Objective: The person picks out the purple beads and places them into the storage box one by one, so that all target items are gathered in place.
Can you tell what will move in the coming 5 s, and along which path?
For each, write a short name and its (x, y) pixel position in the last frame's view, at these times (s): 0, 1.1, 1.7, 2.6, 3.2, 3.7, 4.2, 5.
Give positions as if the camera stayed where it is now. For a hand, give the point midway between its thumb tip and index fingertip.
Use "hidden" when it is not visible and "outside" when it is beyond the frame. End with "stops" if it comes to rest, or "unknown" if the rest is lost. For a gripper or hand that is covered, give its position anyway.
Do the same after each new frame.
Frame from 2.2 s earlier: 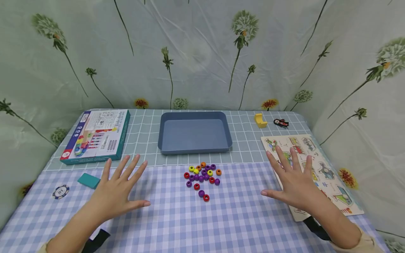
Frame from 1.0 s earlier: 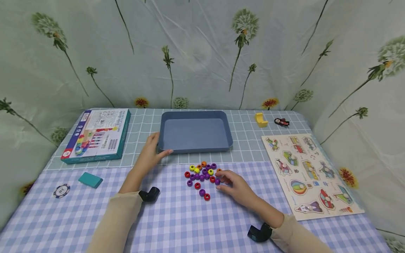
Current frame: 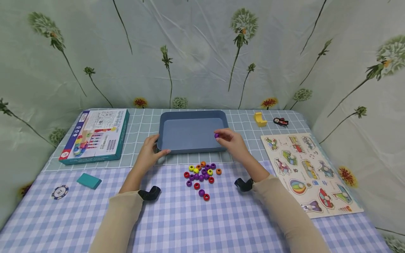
purple bead: (216, 136) (207, 133) stops
purple bead: (213, 166) (213, 166) (213, 166) (213, 157) (207, 135) (206, 140) stops
right hand: (213, 136) (204, 131) (209, 163) (211, 158) (205, 135) (204, 140) (204, 138) (205, 168)

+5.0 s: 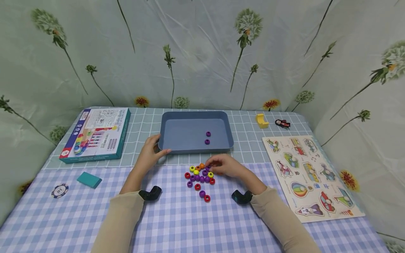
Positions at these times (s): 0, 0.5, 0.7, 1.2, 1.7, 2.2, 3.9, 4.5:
purple bead: (208, 169) (208, 152) (208, 137) (207, 135) hidden hidden hidden hidden
purple bead: (205, 173) (205, 173) (205, 173) (205, 173) (205, 173) (205, 173) (208, 132) (208, 136)
right hand: (206, 169) (206, 153) (206, 138) (204, 134) (205, 133) (204, 154) (207, 133) (205, 135)

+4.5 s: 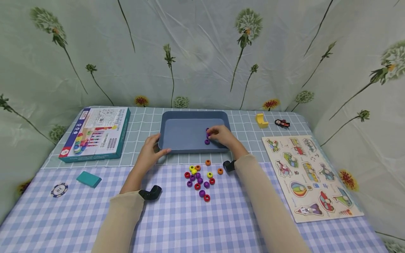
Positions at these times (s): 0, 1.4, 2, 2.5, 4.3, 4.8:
purple bead: (207, 184) (206, 184) (212, 148) (210, 137) (213, 142) (213, 142)
purple bead: (200, 181) (200, 181) (200, 181) (200, 181) (200, 180) (205, 149)
right hand: (205, 135) (202, 188) (209, 150) (208, 138) (196, 183) (202, 150)

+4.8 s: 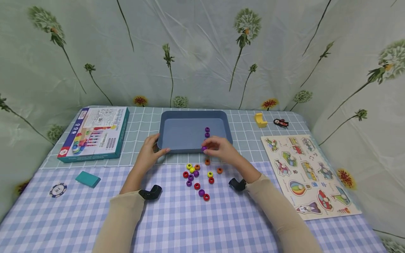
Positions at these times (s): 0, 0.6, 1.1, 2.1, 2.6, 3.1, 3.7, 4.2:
purple bead: (204, 148) (206, 137) (210, 140) (218, 146) stops
purple bead: (196, 174) (196, 174) (196, 174) (200, 177) (199, 159) (206, 132) (207, 137) hidden
right hand: (202, 150) (204, 137) (203, 135) (195, 179) (196, 160) (205, 133) (204, 138) (201, 140)

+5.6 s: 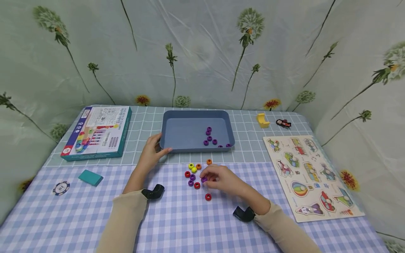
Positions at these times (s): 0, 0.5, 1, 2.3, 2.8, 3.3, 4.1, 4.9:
purple bead: (204, 179) (209, 134) (212, 133) stops
purple bead: (192, 177) (192, 177) (192, 177) (192, 177) (191, 178) (193, 156) (202, 138) (202, 138)
right hand: (200, 182) (207, 136) (209, 134) (190, 178) (187, 181) (191, 158) (198, 136) (189, 158)

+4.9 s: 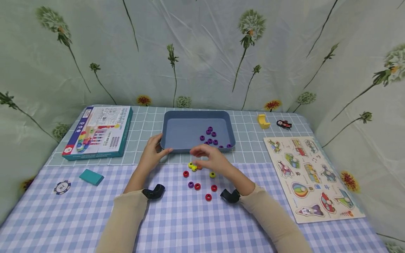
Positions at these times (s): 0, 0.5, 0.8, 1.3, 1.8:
purple bead: (191, 185) (191, 185) (191, 184) (200, 145) (207, 136)
right hand: (189, 158) (186, 186) (186, 186) (196, 146) (204, 135)

